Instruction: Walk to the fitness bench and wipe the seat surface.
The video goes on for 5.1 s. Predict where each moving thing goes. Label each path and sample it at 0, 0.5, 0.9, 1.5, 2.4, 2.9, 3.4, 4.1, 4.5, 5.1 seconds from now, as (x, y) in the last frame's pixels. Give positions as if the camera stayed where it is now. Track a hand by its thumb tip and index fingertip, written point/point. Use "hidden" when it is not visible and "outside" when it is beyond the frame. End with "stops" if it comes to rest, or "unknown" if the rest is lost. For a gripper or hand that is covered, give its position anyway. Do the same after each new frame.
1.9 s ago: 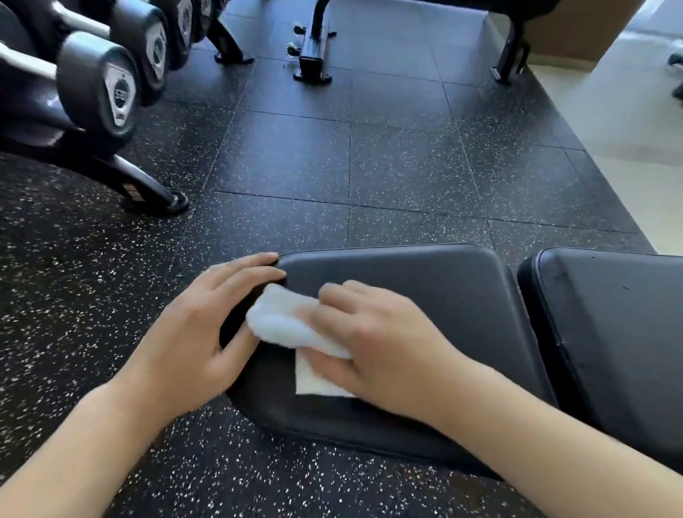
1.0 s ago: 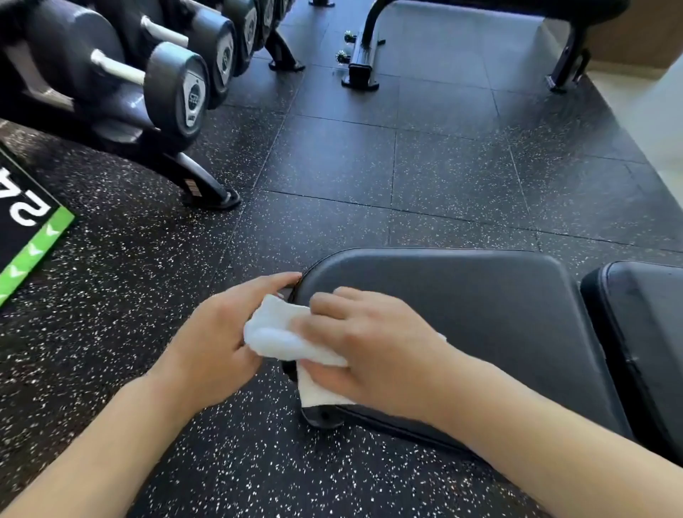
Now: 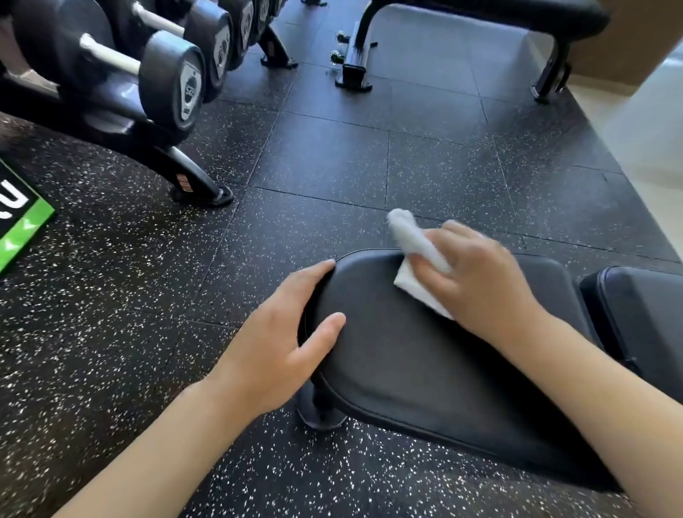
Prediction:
white cleaning cloth: (424, 262) (459, 245) (457, 245) (437, 254) (441, 248) (511, 255) (474, 255) (385, 244) (426, 249) (289, 348)
left hand: (336, 316)/(331, 262) (356, 309)/(348, 256) (362, 302)/(357, 255) (380, 316)/(355, 267) (385, 269)/(368, 257) (382, 269)/(366, 256) (382, 272)/(365, 259) (381, 262)/(363, 256) (361, 311)/(302, 302) (379, 372)/(314, 398)
right hand: (412, 255)/(415, 257) (452, 231)/(457, 239) (451, 235)/(456, 241) (435, 243)/(442, 253) (433, 230)/(452, 249) (509, 220)/(491, 262) (463, 238)/(484, 256) (376, 227)/(393, 241) (414, 231)/(441, 252) (273, 352)/(300, 329)

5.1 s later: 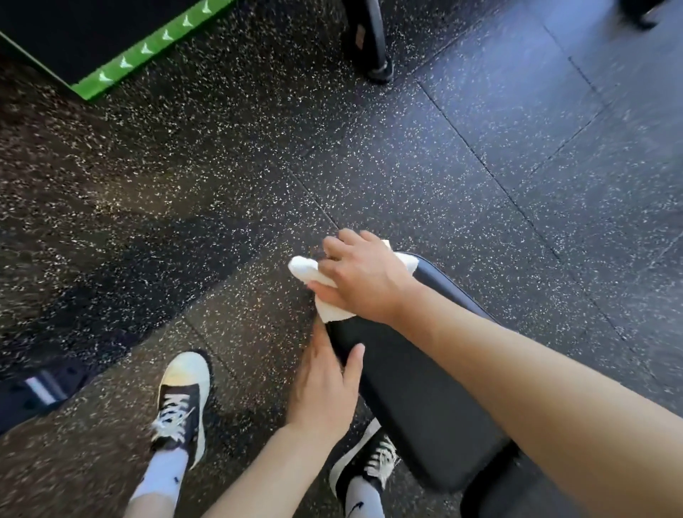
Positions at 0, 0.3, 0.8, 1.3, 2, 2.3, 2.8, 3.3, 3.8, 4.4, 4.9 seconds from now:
white cleaning cloth: (326, 283) (367, 257) (486, 320) (529, 340) (488, 452) (518, 410) (490, 448) (513, 421) (410, 423) (403, 459) (437, 498)
left hand: (359, 342)/(320, 314) (356, 333)/(323, 288) (452, 300)/(443, 276) (492, 313)/(463, 315) (496, 350)/(504, 330) (499, 344)/(505, 327) (500, 346)/(503, 328) (500, 358)/(512, 333) (476, 369)/(512, 397) stops
right hand: (315, 279)/(340, 276) (364, 242)/(385, 254) (492, 315)/(499, 316) (543, 333)/(537, 333) (498, 455)/(496, 458) (524, 412)/(522, 422) (489, 454)/(490, 460) (516, 424)/(518, 434) (409, 421)/(407, 435) (410, 470)/(403, 477) outside/(433, 512)

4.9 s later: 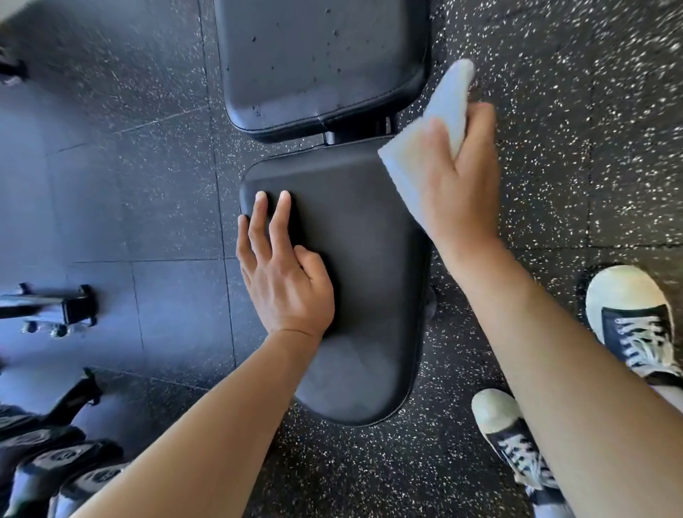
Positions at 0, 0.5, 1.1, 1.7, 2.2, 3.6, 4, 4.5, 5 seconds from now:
white cleaning cloth: (429, 144) (418, 314) (343, 248) (291, 137) (246, 149) (229, 81) outside outside (308, 36)
left hand: (295, 253)/(280, 197) (293, 255)/(277, 199) (294, 251)/(275, 199) (299, 252)/(278, 201) (304, 251)/(286, 207) (299, 153)/(266, 154) (300, 156)/(291, 157) (300, 157)/(298, 159) (303, 154)/(302, 158)
right hand: (436, 122)/(446, 129) (415, 301)/(431, 287) (357, 247)/(360, 237) (310, 119)/(289, 112) (255, 143)/(236, 127) (222, 68)/(228, 60) outside outside (300, 18)/(302, 26)

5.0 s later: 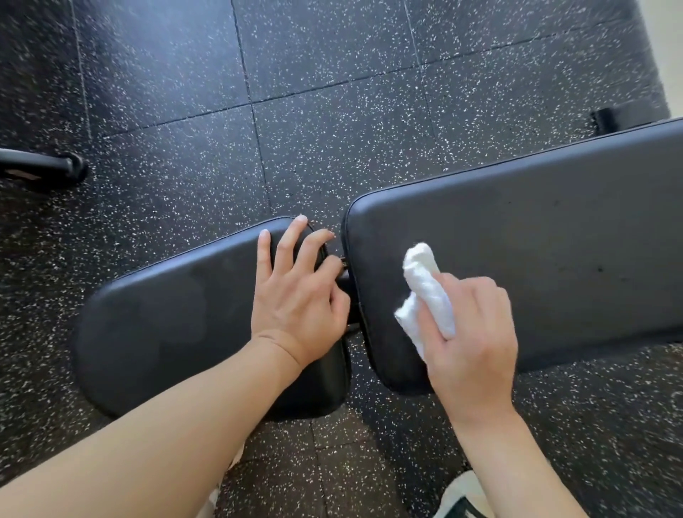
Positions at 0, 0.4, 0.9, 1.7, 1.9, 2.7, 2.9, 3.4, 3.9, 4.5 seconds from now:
white cleaning cloth: (425, 297) (431, 240) (444, 335) (428, 347) (429, 284) (502, 334) (501, 254) (476, 297) (491, 181) (442, 156)
left hand: (330, 285)/(330, 276) (328, 283)/(329, 276) (328, 284)/(329, 275) (329, 284)/(329, 276) (327, 285)/(328, 276) (427, 246)/(431, 202) (432, 254)/(427, 205) stops
right hand: (436, 294)/(435, 286) (442, 240)/(445, 237) (456, 329)/(450, 303) (440, 344)/(432, 320) (450, 276)/(440, 259) (512, 337)/(515, 307) (518, 266)/(520, 243) (491, 309)/(496, 292) (506, 188)/(511, 182) (457, 166)/(465, 170)

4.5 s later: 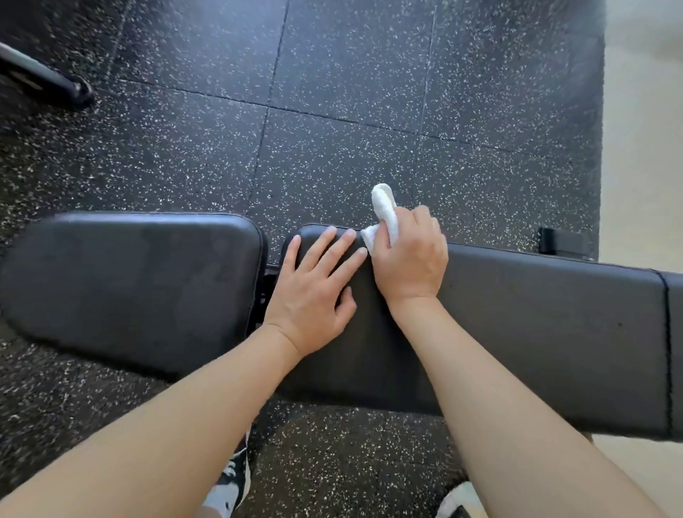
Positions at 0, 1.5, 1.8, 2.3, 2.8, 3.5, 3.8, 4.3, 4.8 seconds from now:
white cleaning cloth: (382, 217) (399, 281) (460, 301) (420, 365) (388, 345) (376, 397) (451, 324) (498, 303) (419, 254)
left hand: (343, 286)/(356, 249) (359, 299)/(355, 250) (356, 298)/(353, 249) (356, 299)/(353, 251) (352, 299)/(353, 250) (356, 299)/(354, 250) stops
right hand: (389, 229)/(395, 234) (408, 291)/(408, 274) (471, 299)/(465, 285) (438, 370)/(432, 347) (400, 351)/(396, 332) (388, 402)/(387, 386) (462, 324)/(458, 309) (505, 298)/(505, 294) (426, 260)/(430, 254)

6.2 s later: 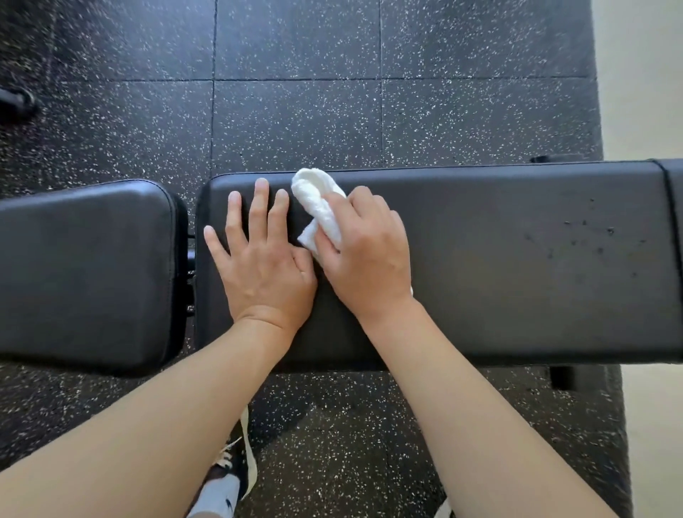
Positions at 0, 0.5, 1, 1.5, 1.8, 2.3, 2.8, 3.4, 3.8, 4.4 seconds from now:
white cleaning cloth: (318, 210) (402, 230) (554, 278) (433, 183) (544, 209) (428, 182) (413, 157) (499, 173) (555, 241) (452, 226)
left hand: (292, 245)/(282, 197) (311, 250)/(342, 207) (400, 217)/(383, 178) stops
right hand: (330, 223)/(337, 210) (406, 251)/(417, 232) (564, 283)/(566, 268) (437, 198)/(445, 185) (558, 206)/(553, 203) (434, 194)/(441, 183) (420, 173)/(431, 175) (498, 184)/(506, 184) (569, 239)/(562, 229) (459, 237)/(462, 221)

